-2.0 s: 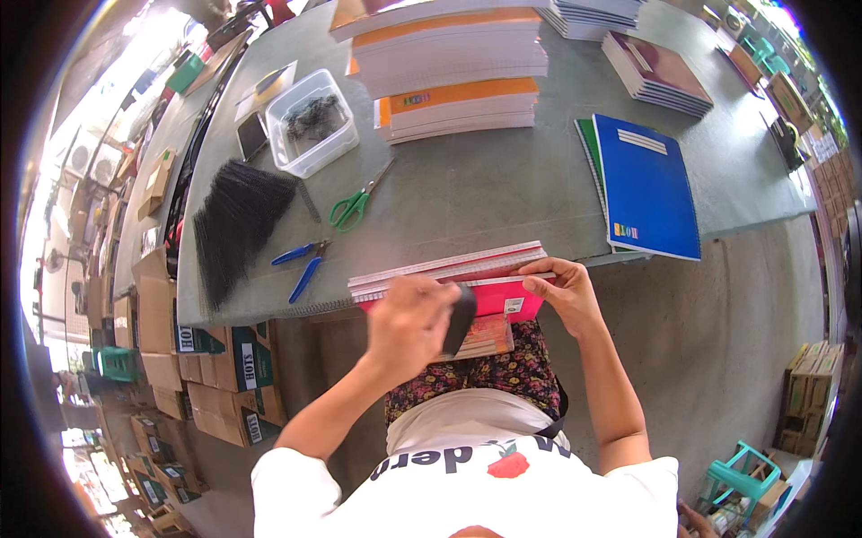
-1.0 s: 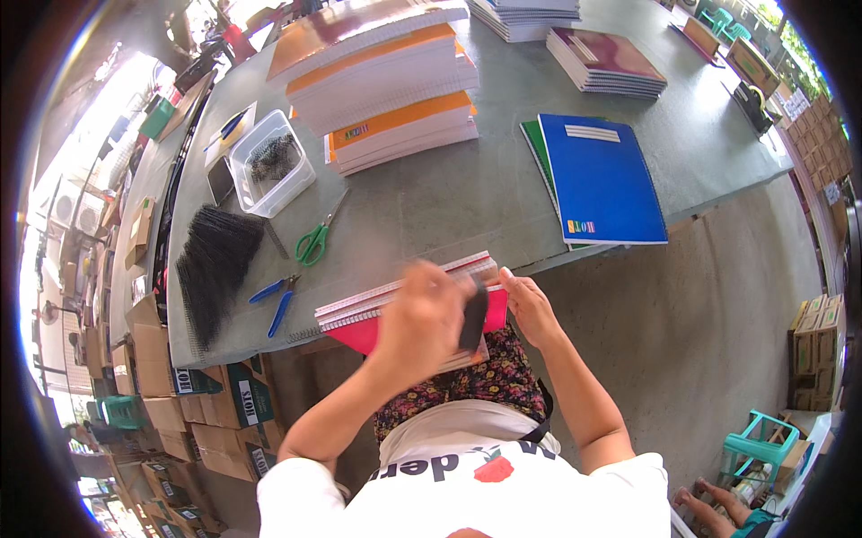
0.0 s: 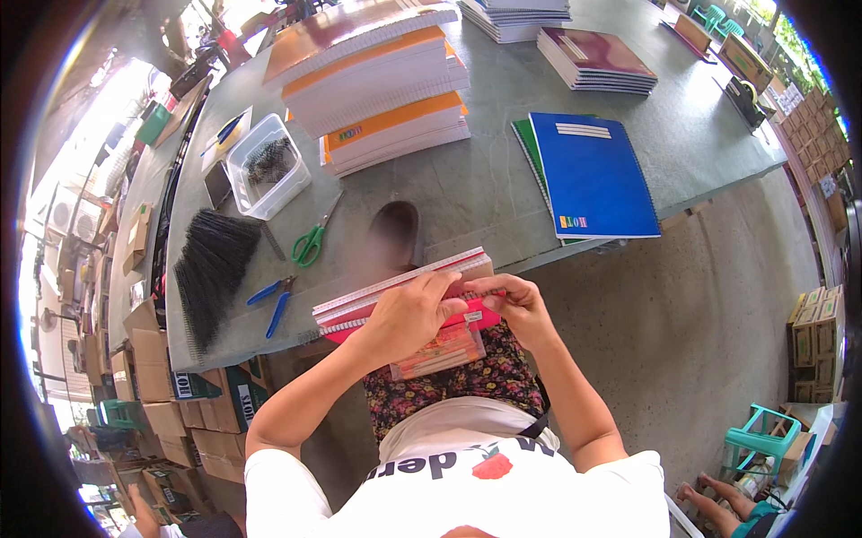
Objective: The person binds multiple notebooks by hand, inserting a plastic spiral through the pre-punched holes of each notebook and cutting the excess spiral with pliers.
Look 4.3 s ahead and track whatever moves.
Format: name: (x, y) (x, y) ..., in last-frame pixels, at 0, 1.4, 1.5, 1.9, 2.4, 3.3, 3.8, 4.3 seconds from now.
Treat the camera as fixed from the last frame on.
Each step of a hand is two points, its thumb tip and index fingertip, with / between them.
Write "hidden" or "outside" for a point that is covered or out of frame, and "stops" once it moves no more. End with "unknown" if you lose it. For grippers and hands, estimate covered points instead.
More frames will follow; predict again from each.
blue-handled cutting pliers: (276, 299) (280, 312) (279, 338) (325, 367) (326, 383) (287, 357) (188, 196) (219, 197)
pink notebook: (418, 320) (416, 335) (401, 328) (390, 331) (400, 326) (403, 325) (403, 338) (410, 333)
black spiral coil: (401, 308) (408, 319) (393, 309) (383, 311) (390, 307) (393, 307) (396, 322) (401, 322)
left hand: (454, 305)/(442, 295) (276, 331)/(272, 309) (288, 351)/(283, 334) (337, 364)/(348, 354) (338, 365)/(359, 365) (319, 360)/(320, 362) (223, 193)/(217, 186) (245, 194)/(234, 193)
right hand: (477, 300)/(469, 287) (346, 353)/(334, 337) (337, 334)/(332, 324) (341, 329)/(320, 323) (342, 326)/(342, 317) (343, 326)/(342, 315) (348, 344)/(346, 338) (372, 349)/(365, 341)

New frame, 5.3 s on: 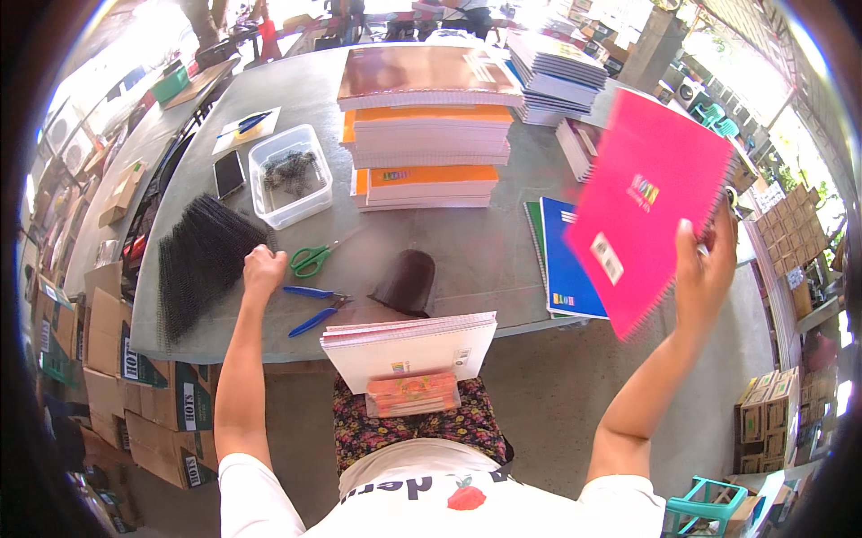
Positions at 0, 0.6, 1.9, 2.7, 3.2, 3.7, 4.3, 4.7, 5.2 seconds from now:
black rubber pad: (405, 281) (405, 281) (405, 281) (405, 281) (405, 281) (405, 281) (405, 281) (408, 283) (331, 391)
pink notebook: (649, 208) (573, 259) stops
white notebook: (408, 355) (408, 355) (440, 360) (439, 358) (437, 349) (437, 348) (431, 344) (429, 348) (414, 363)
black spiral coil: (687, 256) (534, 260) stops
black spiral coil: hidden (174, 262) (320, 367) (321, 348) (318, 375) (325, 367) (321, 359) (308, 361) (289, 364)
left hand: (281, 247)/(271, 261) (150, 318)/(152, 318) (335, 361)/(332, 356) (340, 347)/(341, 350) (330, 375)/(326, 358) (330, 362)/(329, 367) (320, 372)/(315, 358) (402, 265)/(384, 249) (315, 385)/(307, 368)
right hand: (682, 217)/(700, 187) (357, 349)/(348, 314) (383, 374)/(362, 350) (374, 389)/(365, 376) (352, 360)/(347, 348) (348, 362)/(345, 354) (332, 358)/(341, 349) (343, 366)/(340, 351) (375, 371)/(382, 362)

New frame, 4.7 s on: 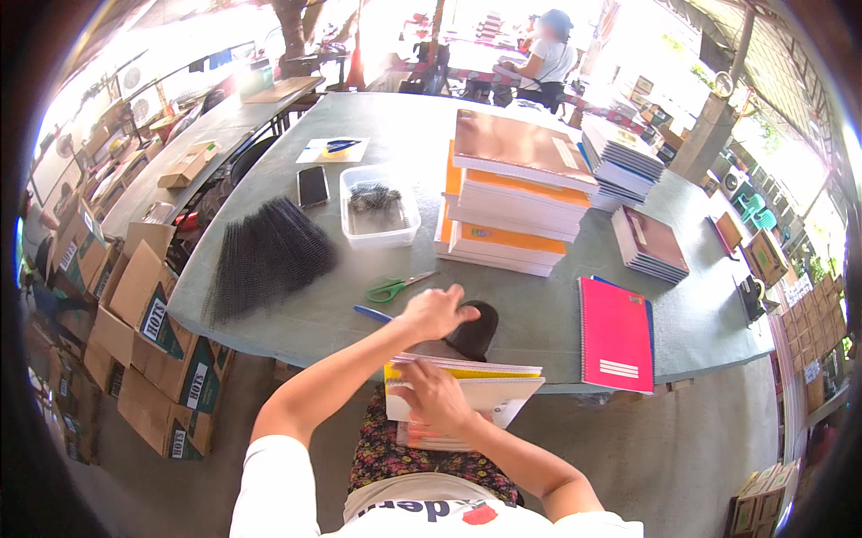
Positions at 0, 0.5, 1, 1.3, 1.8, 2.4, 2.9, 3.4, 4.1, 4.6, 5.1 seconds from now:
black rubber pad: (473, 331) (388, 408) (401, 387) (404, 414) (407, 401) (385, 399) (376, 395) (402, 379) (431, 428) (445, 394) (450, 443)
white notebook: (471, 394) (460, 402) (465, 397) (463, 394) (464, 397) (470, 399) (468, 400) (453, 398) (462, 397) (473, 399) (452, 401)
black spiral coil: (368, 378) (355, 375) (351, 350) (363, 378) (359, 360) (350, 352) (362, 364) (372, 369) (379, 368) (411, 364) (410, 383)
left hand: (471, 314)/(456, 297) (372, 399)/(372, 382) (372, 383)/(376, 369) (392, 410)/(400, 396) (388, 391)/(398, 371) (363, 388)/(350, 362) (361, 381)/(350, 354) (393, 384)/(406, 367) (417, 421)/(430, 411) (434, 389)/(449, 371) (436, 430)/(461, 418)
right hand: (398, 390)/(399, 376) (427, 401)/(434, 394) (457, 393)/(453, 383) (456, 386)/(451, 380) (450, 387)/(454, 383) (422, 394)/(421, 375) (412, 386)/(426, 387) (460, 396)/(463, 391) (486, 394)/(487, 387) (508, 394)/(505, 387) (510, 394)/(504, 391)

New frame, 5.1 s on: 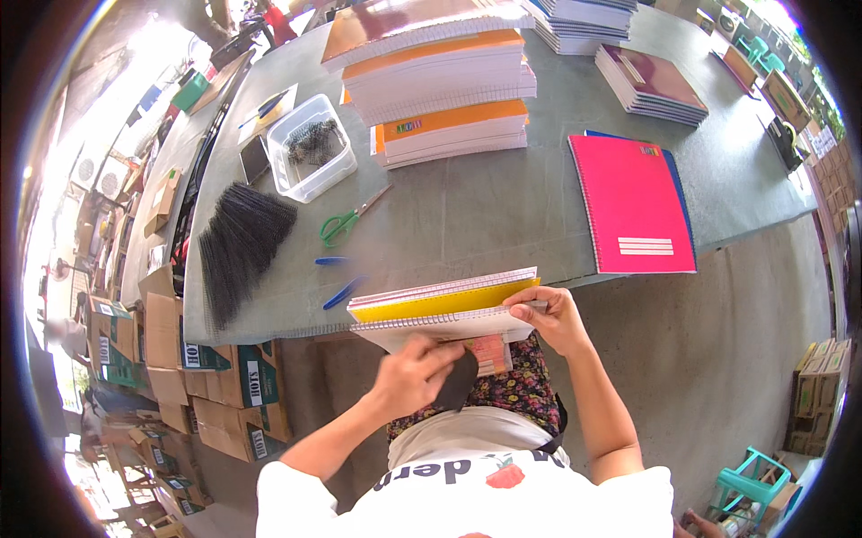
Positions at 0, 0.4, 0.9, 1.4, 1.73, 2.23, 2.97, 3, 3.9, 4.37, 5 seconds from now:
black rubber pad: (457, 377) (455, 335) (463, 312) (490, 312) (514, 367) (444, 225) stops
blue-handled cutting pliers: (339, 278) (339, 278) (339, 278) (339, 278) (339, 278) (339, 278) (339, 278) (339, 278) (326, 339) (348, 343) (350, 364)
white notebook: (444, 330) (478, 317) (495, 318) (473, 321) (450, 321) (472, 326) (438, 324) (438, 324) (443, 322) (442, 324) (457, 322)
black spiral coil: (391, 323) (422, 301) (454, 306) (469, 301) (469, 305) (466, 311) (440, 308) (439, 308) (407, 312) (404, 314) (414, 312)
left hand: (437, 366)/(458, 348) (435, 329)/(445, 307) (443, 308)/(450, 288) (471, 306)/(482, 289) (502, 328)/(516, 307) (488, 314)/(483, 308) (536, 322)/(541, 307) (538, 322)/(543, 309) (351, 351)/(354, 345) (373, 356)/(378, 349) (369, 352)/(394, 348)
right hand: (510, 304)/(505, 300) (505, 306)/(502, 300) (509, 303)/(503, 299) (526, 286)/(503, 295) (535, 280)/(500, 300) (517, 315)/(512, 298) (528, 318)/(527, 315) (530, 319)/(529, 316) (372, 312)/(360, 299) (378, 317)/(353, 318) (377, 313)/(375, 302)

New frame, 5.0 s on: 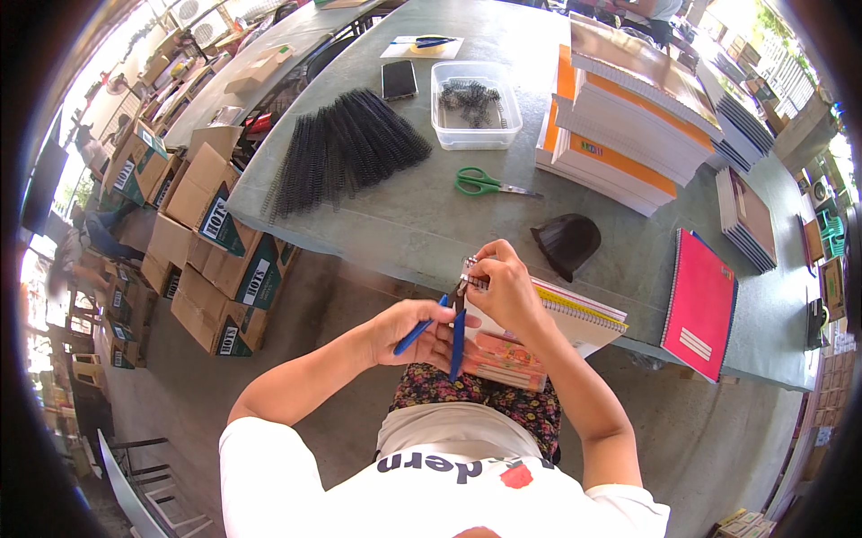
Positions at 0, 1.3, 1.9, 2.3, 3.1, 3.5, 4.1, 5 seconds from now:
blue-handled cutting pliers: (443, 324) (439, 131) (422, 226) stops
white notebook: (552, 331) (553, 339) (739, 281) (710, 277) (706, 286) stops
yellow notebook: (559, 303) (559, 303) (559, 303) (559, 303) (559, 303) (528, 320) (533, 331) (538, 327)
black spiral coil: (550, 307) (554, 328) (795, 326) (738, 316) stops
black spiral coil: hidden hidden hidden (284, 169) (282, 129) (434, 306) (419, 321) (443, 298)
left hand: (455, 320)/(474, 327) (448, 152)/(439, 158) (408, 199)/(396, 189) (267, 189)/(262, 187) (240, 165)/(245, 156) (458, 316)/(454, 267) (433, 331)/(436, 295) (449, 286)/(447, 312)
right hand: (470, 286)/(471, 275) (457, 332)/(455, 319) (784, 323)/(781, 320) (704, 309)/(709, 292) (499, 299)/(510, 257) (607, 307)/(622, 299) (484, 323)/(480, 306) (462, 298)/(465, 287)

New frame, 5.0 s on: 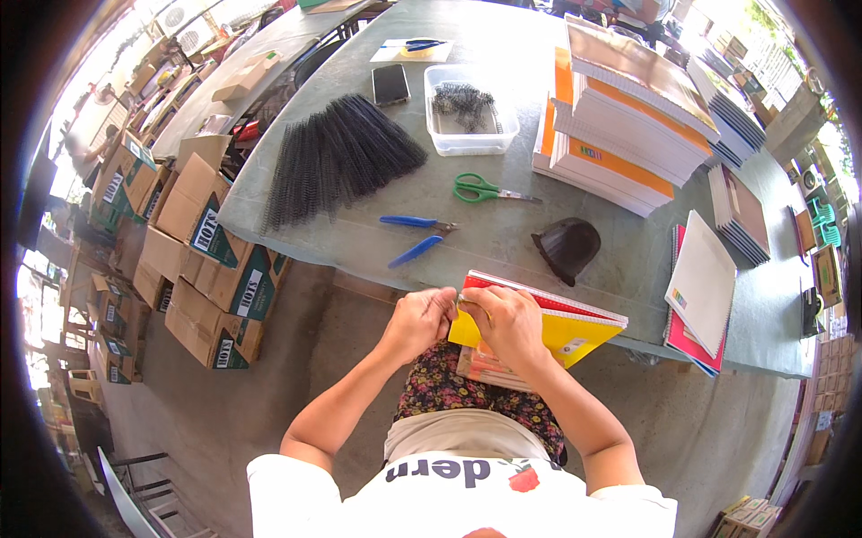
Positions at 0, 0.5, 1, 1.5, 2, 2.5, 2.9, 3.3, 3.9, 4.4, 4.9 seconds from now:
black rubber pad: (567, 247) (567, 247) (571, 251) (460, 343) (471, 327) (502, 340) (525, 320) (515, 289) (560, 345) (573, 368) (571, 258)
yellow notebook: (543, 334) (544, 331) (546, 332) (524, 332) (522, 332) (530, 334) (535, 329) (538, 329) (536, 324) (508, 319) (542, 330)
black spiral coil: (444, 308) (444, 295) (449, 295) (431, 290) (455, 293) (457, 287) (493, 286) (537, 304) (536, 297) (537, 303) (543, 313)
left hand: (451, 296)/(448, 322) (426, 287)/(427, 284) (561, 252)/(575, 215) (441, 328)/(452, 309) (454, 321)/(469, 303) (485, 331)/(504, 317) (498, 304)/(514, 288) (516, 320)/(534, 307) (546, 328)/(563, 319) (568, 357)/(588, 350) (578, 336)/(574, 322)
right hand: (464, 308)/(467, 296) (455, 300)/(470, 293) (458, 304)/(462, 290) (511, 317)/(517, 306) (548, 322)/(549, 316) (546, 320)/(551, 315) (544, 323)/(549, 320) (590, 330)/(584, 326) (602, 322)/(578, 322) (602, 317)/(574, 317) (585, 338)/(583, 328)

